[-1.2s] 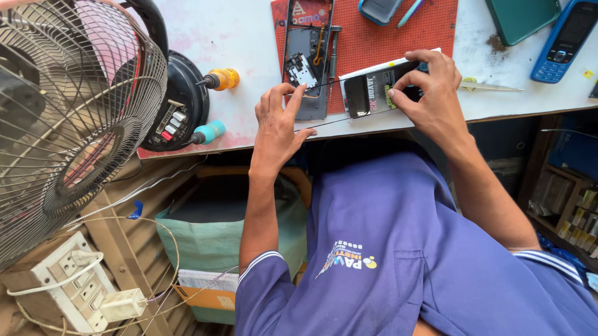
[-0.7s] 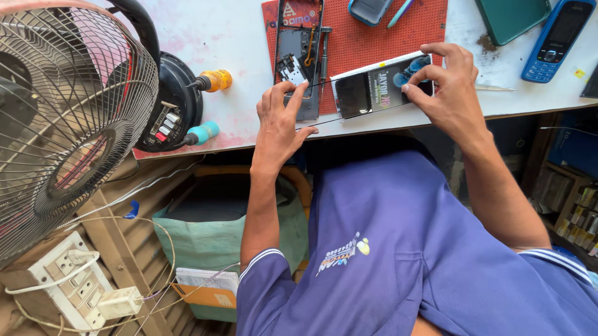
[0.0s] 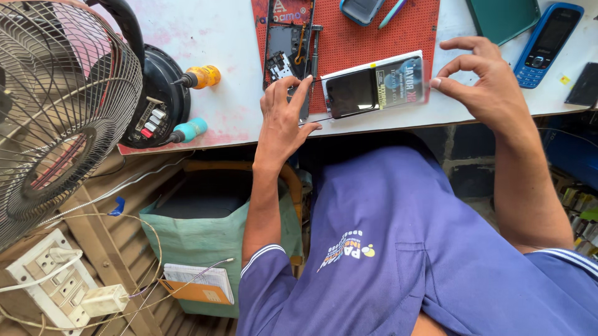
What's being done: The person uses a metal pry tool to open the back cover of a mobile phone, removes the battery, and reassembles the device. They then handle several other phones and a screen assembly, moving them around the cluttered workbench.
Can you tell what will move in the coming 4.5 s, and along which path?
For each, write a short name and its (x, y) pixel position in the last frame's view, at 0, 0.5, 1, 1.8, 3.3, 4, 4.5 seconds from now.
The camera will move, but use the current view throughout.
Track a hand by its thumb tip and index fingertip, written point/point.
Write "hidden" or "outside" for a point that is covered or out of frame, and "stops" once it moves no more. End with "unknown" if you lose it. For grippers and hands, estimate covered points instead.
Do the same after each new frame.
clear printed plastic film: (397, 83) (424, 82) (454, 76) (468, 70) hidden outside outside
black-edged glass screen protector: (346, 94) (353, 92) (361, 90) (367, 88) (375, 85) (373, 80) (368, 82)
left hand: (319, 128)/(309, 78) (329, 128)/(321, 75) (340, 127)/(330, 73) (351, 124)/(342, 69) (360, 120)/(352, 64) (360, 114)/(350, 62) (352, 113)/(341, 59)
right hand: (433, 86)/(440, 83) (457, 81)/(465, 78) (488, 73)/(496, 66) (520, 66)/(528, 58) (583, 31)/outside (491, 25)/outside (390, 40)/outside

